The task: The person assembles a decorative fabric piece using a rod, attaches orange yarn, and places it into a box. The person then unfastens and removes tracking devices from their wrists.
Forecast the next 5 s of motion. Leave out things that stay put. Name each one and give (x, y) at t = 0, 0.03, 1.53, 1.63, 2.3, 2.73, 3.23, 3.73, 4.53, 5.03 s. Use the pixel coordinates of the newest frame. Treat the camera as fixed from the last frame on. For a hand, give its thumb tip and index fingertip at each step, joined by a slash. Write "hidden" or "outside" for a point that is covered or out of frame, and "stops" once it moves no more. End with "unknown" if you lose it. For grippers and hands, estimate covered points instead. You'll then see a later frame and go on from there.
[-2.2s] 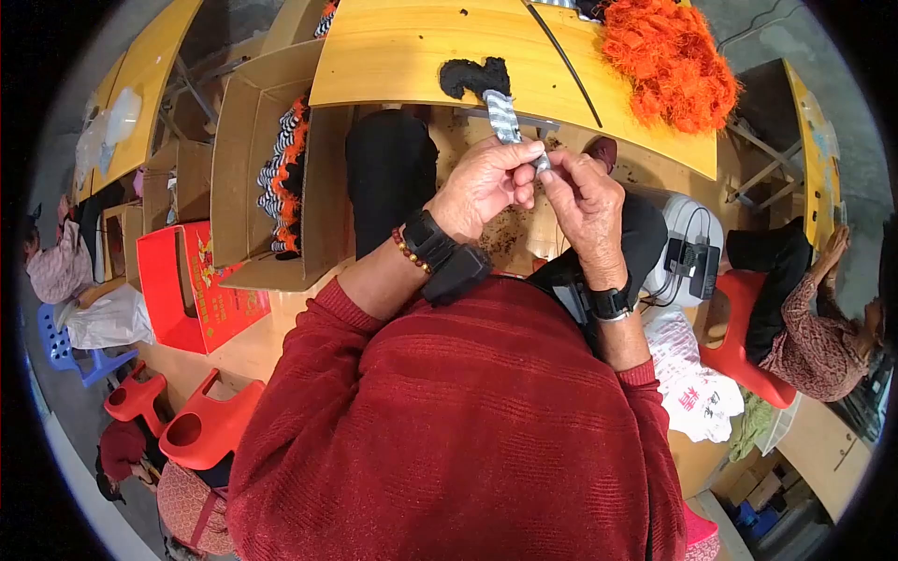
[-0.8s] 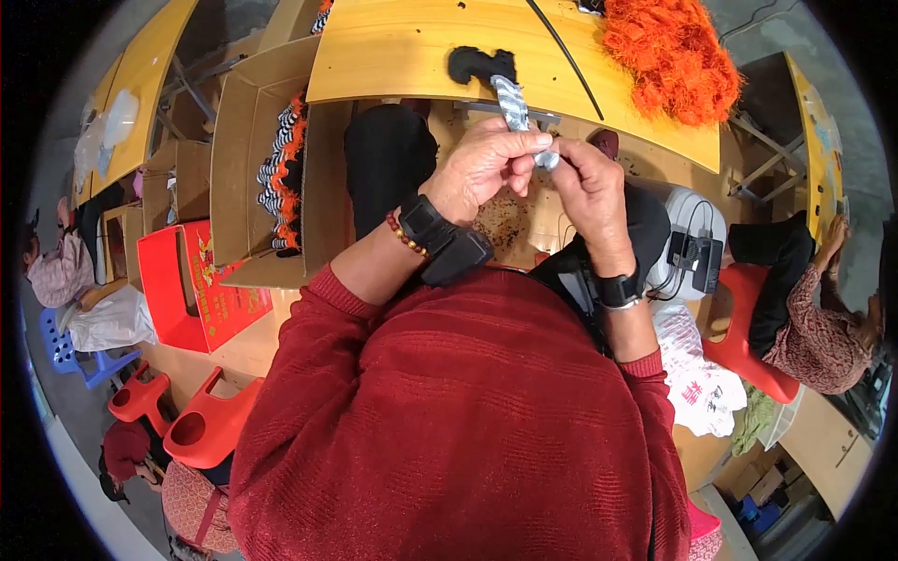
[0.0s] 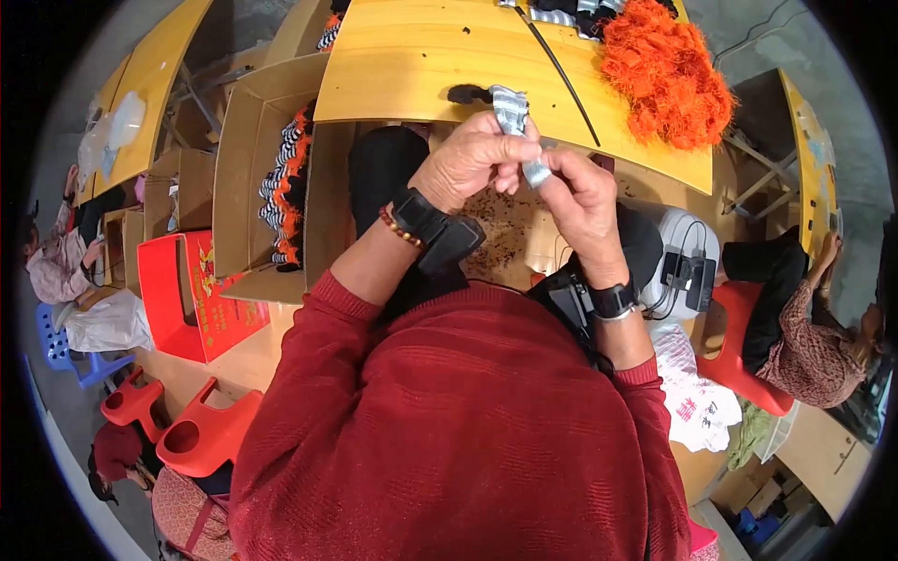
black-and-white striped fabric leg with black boot: (511, 112) (509, 113) (486, 107) (484, 108) (505, 122) (508, 126) (530, 137) (507, 175) (497, 163) (496, 159)
left hand: (535, 142)/(535, 145) (532, 141)/(532, 144) (489, 154)/(501, 156) (492, 152)/(502, 154) (476, 146)/(495, 145) (498, 168)/(495, 171) (497, 140)/(509, 134) (504, 205)/(512, 208) (482, 144)/(489, 143) (499, 181)/(513, 160)
right hand: (542, 175)/(538, 169) (540, 172)/(536, 168) (523, 144)/(525, 144) (522, 153)/(518, 150) (531, 158)/(520, 156) (516, 170)/(510, 180) (508, 169)/(508, 168) (527, 162)/(525, 156) (511, 163)/(509, 171) (521, 158)/(514, 165)

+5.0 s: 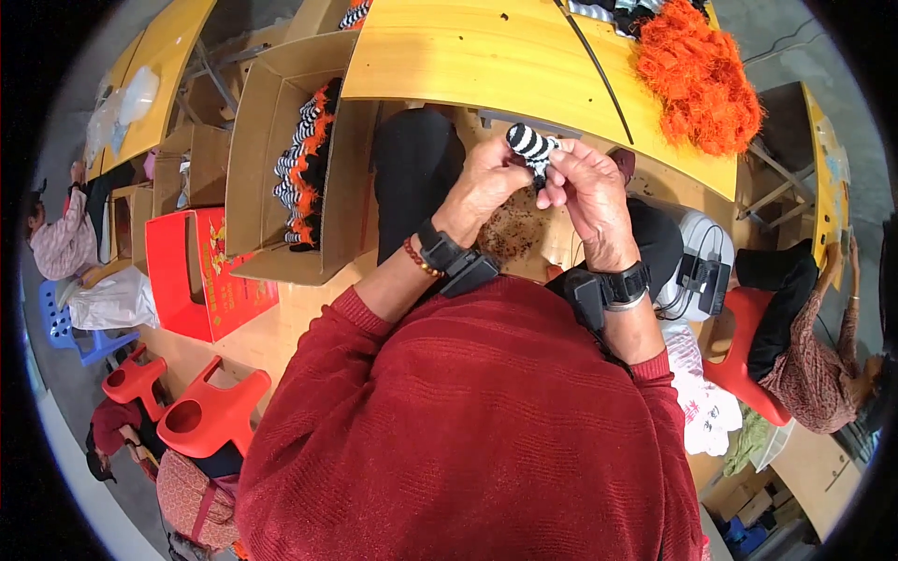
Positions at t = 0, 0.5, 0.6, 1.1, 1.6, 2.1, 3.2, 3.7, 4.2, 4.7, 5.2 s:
black-and-white striped fabric leg with black boot: (532, 149) (519, 141) (534, 145) (520, 174) (512, 157) (504, 126) (523, 92) (516, 83) (509, 72) (510, 86) (490, 41)
thin black rod: (600, 70) (600, 70) (600, 70) (600, 70) (600, 70) (581, 67) (569, 149) (541, 131) (545, 128) (542, 134) (529, 110)
left hand: (533, 171)/(549, 150) (539, 145)/(556, 142) (539, 144)/(556, 140) (536, 136)/(556, 143) (507, 102)/(521, 113) (493, 75)/(499, 72) (520, 38)/(525, 39) (490, 26)/(511, 51) (478, 24)/(513, 45) (490, 26)/(506, 45) (487, 23)/(516, 59)
right hand: (557, 150)/(549, 156) (545, 159)/(541, 155) (560, 154)/(560, 136) (530, 167)/(530, 163) (551, 159)/(557, 157) (613, 127)/(624, 132) (597, 195)/(602, 199) (557, 179)/(554, 188) (571, 177)/(556, 191) (565, 182)/(556, 195) (552, 152)/(538, 169)

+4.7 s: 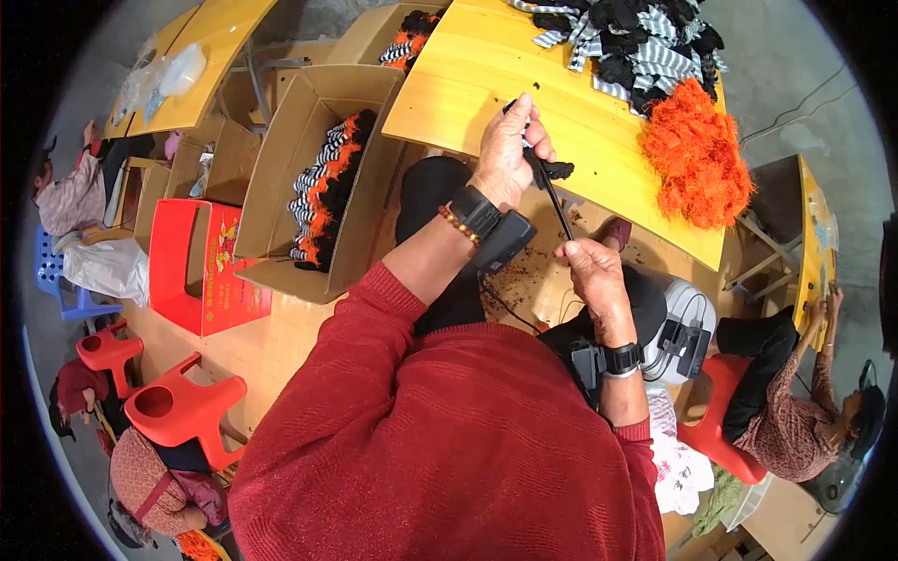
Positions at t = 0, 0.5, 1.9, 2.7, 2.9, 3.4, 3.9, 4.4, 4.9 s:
black-and-white striped fabric leg with black boot: (533, 151) (525, 109) (520, 135) (548, 125) (542, 163) (544, 148) (553, 154) (546, 148) (557, 160)
thin black rod: (554, 199) (547, 176) (556, 208) (561, 203) (564, 222) (566, 216) (569, 216) (573, 217) hidden
left hand: (526, 94)/(536, 114) (526, 93)/(543, 129) (511, 73)/(532, 94) (576, 136)/(590, 160) (541, 112)/(566, 136) (536, 106)/(556, 124) (558, 125)/(569, 150) (534, 110)/(553, 127) (564, 134)/(572, 158)
right hand: (567, 243)/(558, 254) (561, 216)/(547, 229) (583, 268)/(585, 278) (578, 209)/(565, 231) (570, 230)/(558, 249) (574, 229)/(562, 248) (578, 217)/(569, 229) (579, 225)/(567, 242) (584, 212)/(576, 226)

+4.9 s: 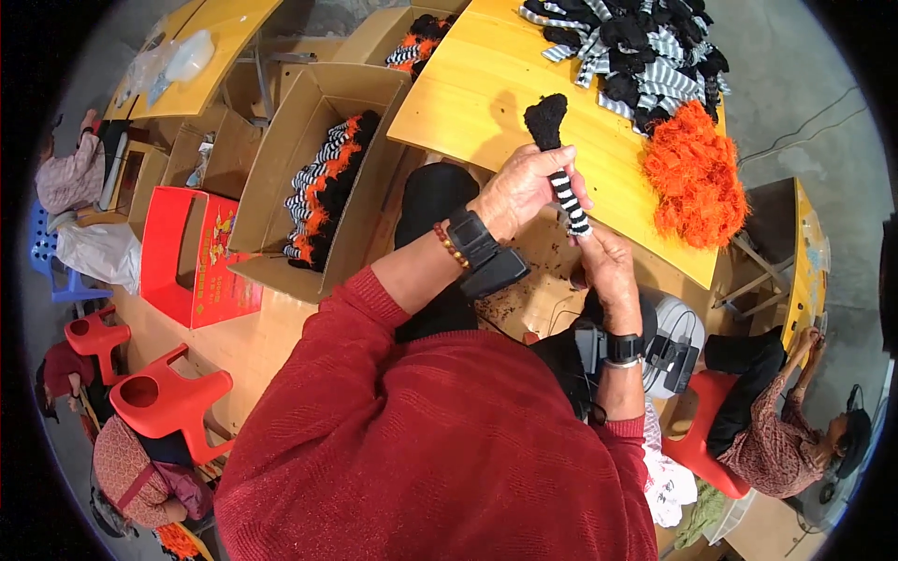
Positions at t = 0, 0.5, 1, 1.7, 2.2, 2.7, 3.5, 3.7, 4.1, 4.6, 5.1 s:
black-and-white striped fabric leg with black boot: (558, 174) (552, 176) (550, 167) (551, 174) (554, 179) (562, 172) (556, 182) (552, 184) (568, 187) (580, 194) (573, 186)
left hand: (568, 148)/(574, 172) (535, 117)/(555, 121) (543, 98)/(555, 123) (553, 113)/(562, 137) (538, 107)/(559, 119) (549, 97)/(560, 117) (546, 113)/(562, 127) (525, 112)/(546, 121) (548, 132)/(567, 146) (535, 116)/(538, 106) (581, 121)/(576, 128)
right hand: (582, 226)/(573, 239) (577, 237)/(565, 252) (564, 228)/(555, 242) (566, 227)/(550, 240) (572, 236)/(557, 249) (573, 228)/(556, 240) (574, 241)/(558, 255) (568, 254)/(553, 269) (568, 245)/(550, 258) (590, 253)/(573, 267) (583, 260)/(567, 273)

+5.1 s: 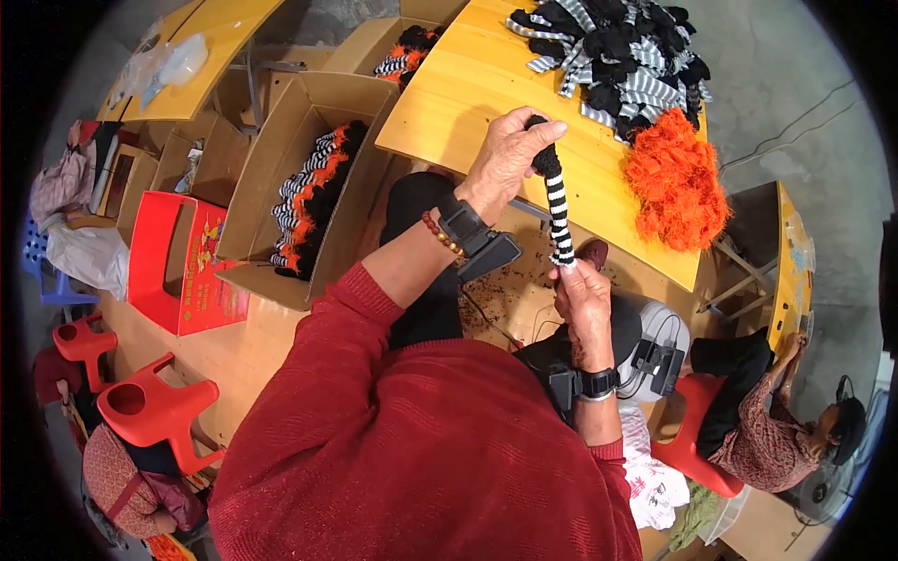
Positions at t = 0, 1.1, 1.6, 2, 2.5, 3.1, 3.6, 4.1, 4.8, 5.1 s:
black-and-white striped fabric leg with black boot: (556, 192) (540, 226) (567, 224) (569, 228) (572, 233) (549, 220) (547, 208) (541, 222) stops
left hand: (563, 129)/(558, 136) (544, 163)/(555, 166) (585, 155)/(590, 176) (592, 152)/(589, 175) (582, 176)/(585, 185) (531, 139)/(548, 153) (524, 131)/(543, 149) (506, 138)/(523, 159) (545, 157)/(552, 173) (538, 153)/(544, 166)
right hand: (566, 264)/(551, 278) (554, 280)/(544, 291) (554, 268)/(542, 277) (561, 256)/(544, 267) (569, 269)/(553, 281) (558, 277)/(543, 288) unknown

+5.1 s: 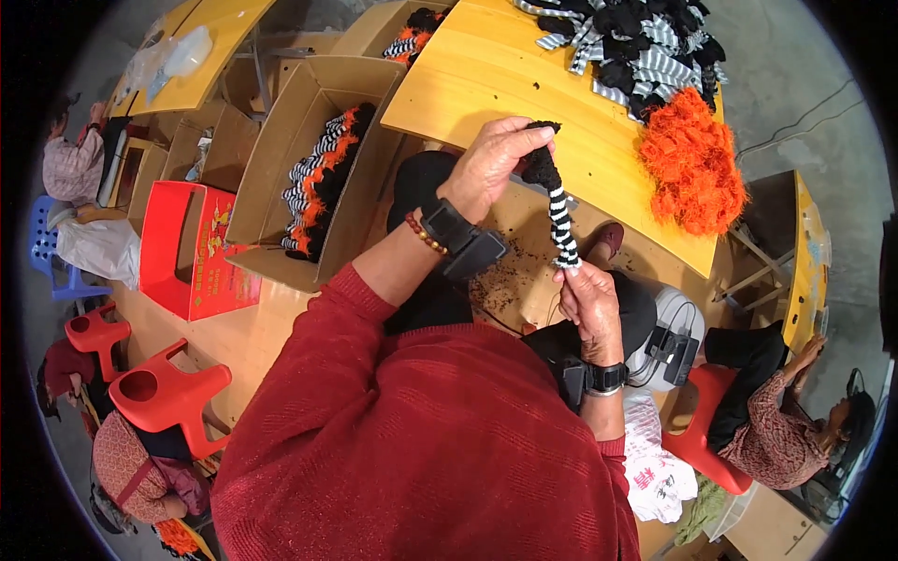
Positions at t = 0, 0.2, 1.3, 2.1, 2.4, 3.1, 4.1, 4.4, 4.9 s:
black-and-white striped fabric leg with black boot: (556, 198) (547, 208) (557, 204) (536, 191) (467, 127) (516, 162) (576, 236) (587, 249) (572, 273)
thin black rod: hidden hidden hidden hidden (603, 190) (583, 102) (599, 118) stops
left hand: (548, 129)/(555, 142) (536, 147)/(535, 159) (555, 159)/(560, 168) (519, 162)/(509, 178) (435, 112)/(441, 126) (482, 140)/(491, 151) (526, 221)/(525, 220) (542, 236)/(550, 207) (587, 259)/(600, 247)
right hand: (572, 265)/(558, 277) (574, 274)/(571, 290) (577, 268)/(562, 285) (582, 261)/(583, 276) (613, 246)/(611, 261) (596, 160)/(607, 158) (635, 249)/(633, 241) (616, 268)/(612, 257) (591, 271)/(595, 262)

